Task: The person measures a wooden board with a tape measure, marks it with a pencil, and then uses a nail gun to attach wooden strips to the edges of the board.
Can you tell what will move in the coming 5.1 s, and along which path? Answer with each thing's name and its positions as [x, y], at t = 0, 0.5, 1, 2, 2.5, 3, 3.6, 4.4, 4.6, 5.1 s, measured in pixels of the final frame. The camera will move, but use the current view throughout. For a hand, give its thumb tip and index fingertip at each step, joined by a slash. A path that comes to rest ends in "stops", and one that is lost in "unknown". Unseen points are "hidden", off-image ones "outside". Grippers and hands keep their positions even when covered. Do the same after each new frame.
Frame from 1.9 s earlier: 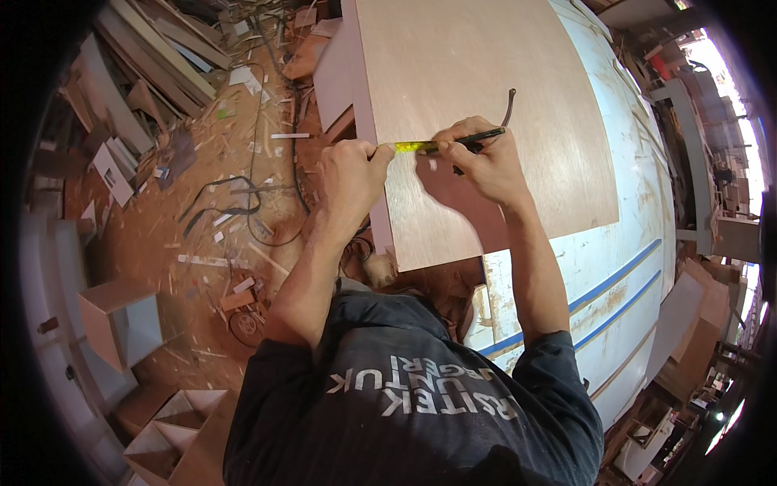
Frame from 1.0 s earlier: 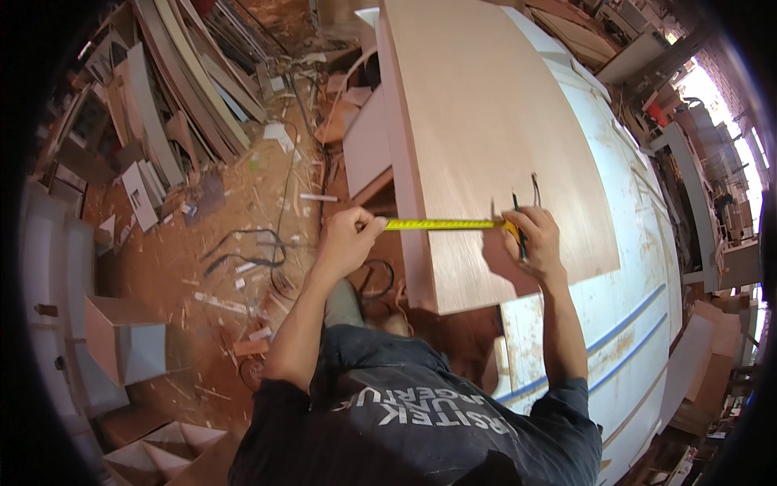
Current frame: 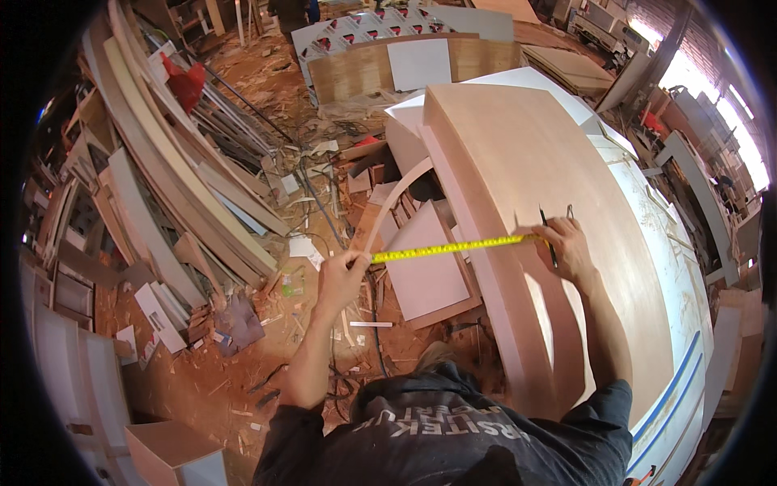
yellow tape measure: [545, 238] [542, 132] [525, 97] [492, 95] [491, 97] [492, 97] [492, 98] [484, 95] [483, 103] [554, 151]
black pencil: [549, 238] [542, 133] [528, 100] [468, 92] [468, 94] [469, 93] [469, 94] [488, 84] [486, 94] [561, 145]
left hand: [366, 258]/[366, 258] [414, 126]/[406, 135] [432, 98]/[423, 108] [430, 97]/[422, 104] [430, 98]/[423, 105] [431, 97]/[423, 105] [430, 98]/[423, 106] [434, 101]/[426, 108] [432, 101]/[426, 107] [506, 126]/[503, 133]
right hand: [543, 242]/[537, 230] [541, 135]/[534, 128] [527, 102]/[521, 97] [459, 92]/[456, 93] [458, 95]/[455, 97] [458, 94]/[456, 97] [458, 95]/[456, 97] [476, 90]/[479, 82] [474, 102]/[478, 89] [548, 143]/[555, 140]

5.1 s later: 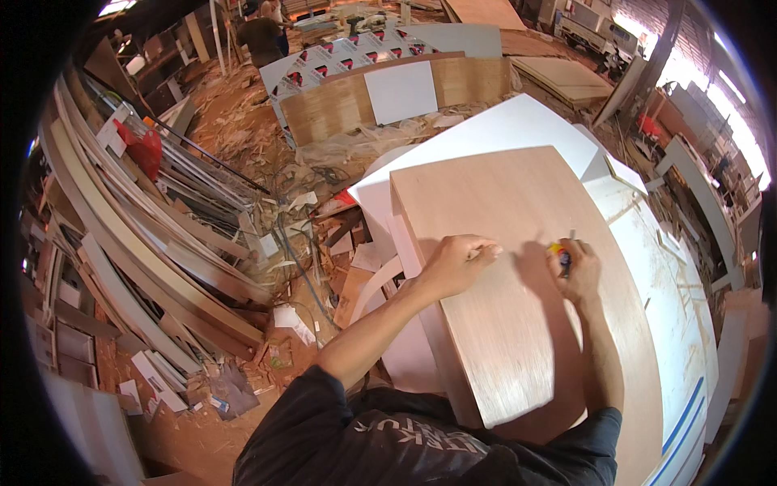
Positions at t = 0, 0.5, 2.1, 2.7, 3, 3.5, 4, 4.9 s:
yellow tape measure: [560, 258] [592, 290] stops
black pencil: [571, 253] [642, 389] hidden hidden hidden hidden hidden outside
long thin wooden strip: hidden hidden hidden hidden hidden hidden outside [531, 456]
left hand: [497, 251]/[493, 252] [495, 426]/[495, 415] outside outside outside outside outside [329, 469]/[327, 469]
right hand: [553, 252]/[563, 244] [638, 379]/[648, 362] unknown

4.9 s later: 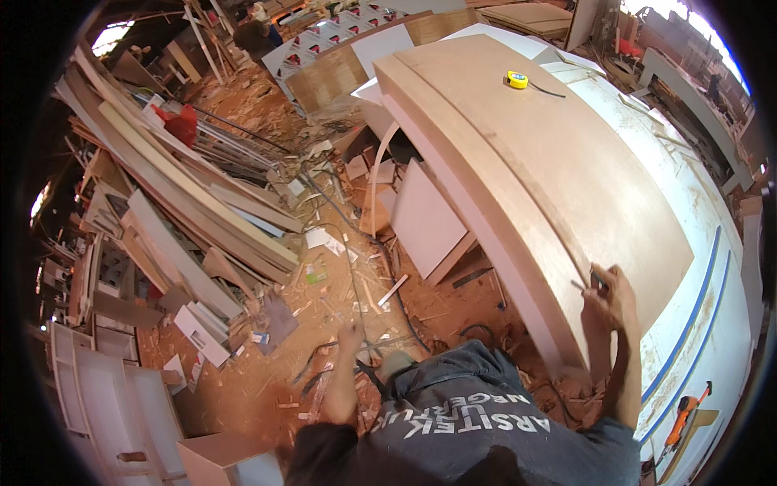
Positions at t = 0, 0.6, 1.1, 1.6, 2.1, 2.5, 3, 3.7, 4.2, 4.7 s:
black pencil: [595, 287] [628, 350] [643, 392] [638, 380] [630, 367] [629, 373] [630, 370] hidden hidden hidden
long thin wooden strip: [507, 162] [478, 125] [472, 124] [506, 167] [529, 204] [527, 206] [507, 178] [463, 114] [461, 113] [474, 121]
left hand: [360, 323]/[359, 329] [379, 71]/[379, 74] [403, 62]/[401, 63] [404, 63]/[407, 68] [404, 61]/[403, 67] [404, 60]/[403, 66] [393, 61]/[393, 63] [403, 61]/[402, 61] [401, 62]/[401, 62] [387, 54]/[388, 52]
right hand: [587, 297]/[596, 268] [635, 352]/[637, 357] [637, 383]/[639, 391] [625, 364]/[626, 367] [617, 354]/[615, 362] [612, 360]/[610, 368] [617, 363]/[614, 372] [629, 394]/[625, 399] [627, 390]/[622, 394] [620, 375]/[616, 383]

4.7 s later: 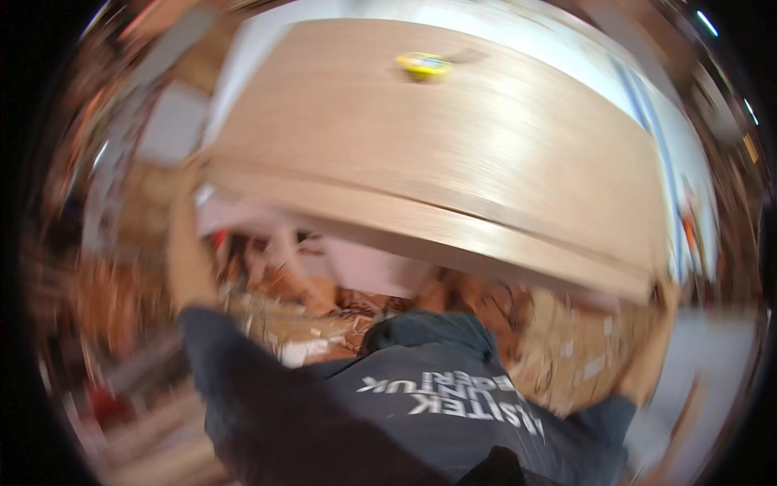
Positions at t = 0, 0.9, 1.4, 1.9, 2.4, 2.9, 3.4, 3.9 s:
black pencil: hidden [666, 263] [669, 270] hidden hidden hidden hidden [230, 136]
long thin wooden strip: [443, 197] [507, 216] [512, 222] [430, 190] [422, 190] [414, 180] [357, 186] [329, 165]
left hand: [187, 165]/[185, 161] [203, 155]/[204, 155] [195, 159]/[197, 159] [213, 156]/[209, 158] [202, 161]/[200, 159] [360, 206]/[339, 183] [364, 221]/[350, 181] [371, 213]/[365, 190]
right hand: [652, 259]/[651, 263] [651, 264]/[653, 270] [652, 269]/[654, 274] [664, 273]/[663, 276] [659, 262]/[659, 265] [661, 261]/[658, 266] [637, 183]/[632, 172] [222, 146]/[224, 144]

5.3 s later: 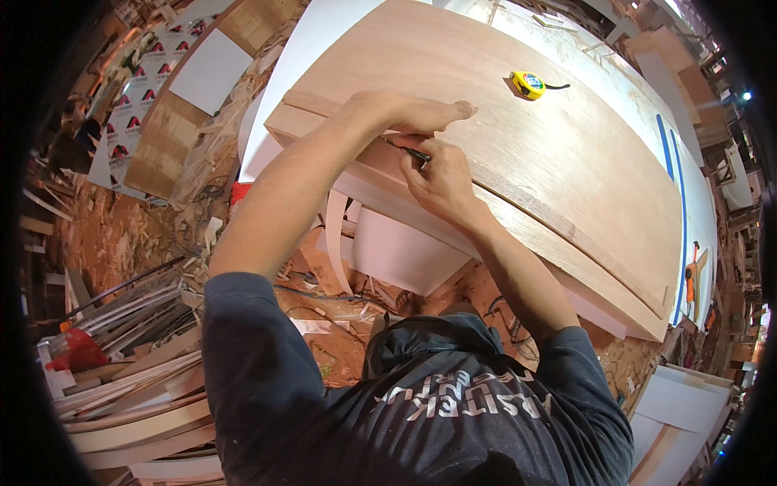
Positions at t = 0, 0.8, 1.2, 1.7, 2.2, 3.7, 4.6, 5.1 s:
black pencil: [409, 151] [605, 262] [599, 260] [663, 325] [670, 330] [391, 105] [491, 168] [598, 255]
long thin wooden strip: [480, 176] [540, 210] [581, 237] [587, 259] [588, 261] [470, 162] [470, 158] [520, 197]
left hand: [473, 114]/[428, 129] [491, 188]/[469, 145] [545, 282]/[577, 238] [532, 266]/[567, 235] [533, 263]/[566, 233] [574, 253]/[581, 234] [576, 247]/[577, 234] [507, 209]/[512, 184]
right hand: [406, 157]/[403, 147] [602, 260]/[597, 255] [602, 259]/[597, 253] [660, 320]/[656, 316] [669, 327]/[664, 324] [388, 111]/[380, 107] [480, 164]/[478, 163] [597, 253]/[592, 240]

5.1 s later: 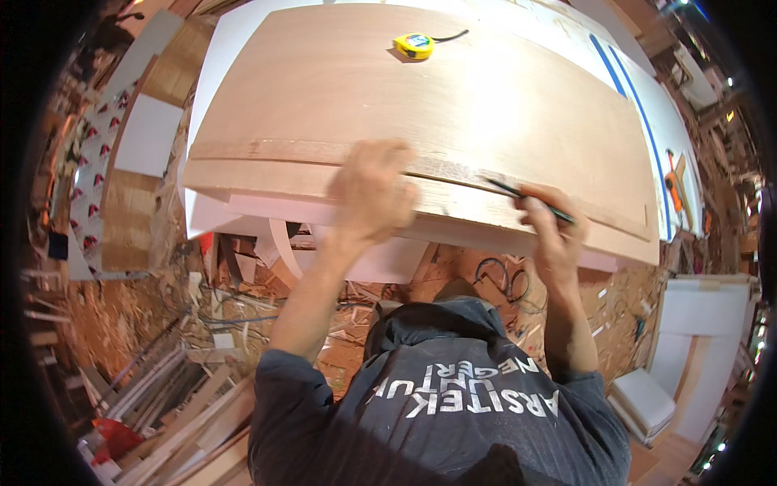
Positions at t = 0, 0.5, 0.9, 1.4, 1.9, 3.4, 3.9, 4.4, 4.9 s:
black pencil: [531, 200] [364, 168] [602, 220] [592, 219] [661, 248] hidden hidden hidden hidden
long thin wooden strip: [425, 166] [436, 169] [465, 176] [545, 195] [558, 204] [531, 113] stops
left hand: [412, 184]/[412, 156] [330, 146]/[334, 130] [364, 166]/[345, 148] [544, 246]/[553, 199] [537, 230]/[538, 198] [507, 386]/[501, 374] [534, 398]/[533, 387] [519, 359]/[508, 355] [580, 317]/[573, 316]
right hand: [529, 199]/[518, 187] [368, 172]/[361, 164] [598, 215]/[588, 211] [597, 222]/[587, 215] [665, 246]/[658, 244] unknown

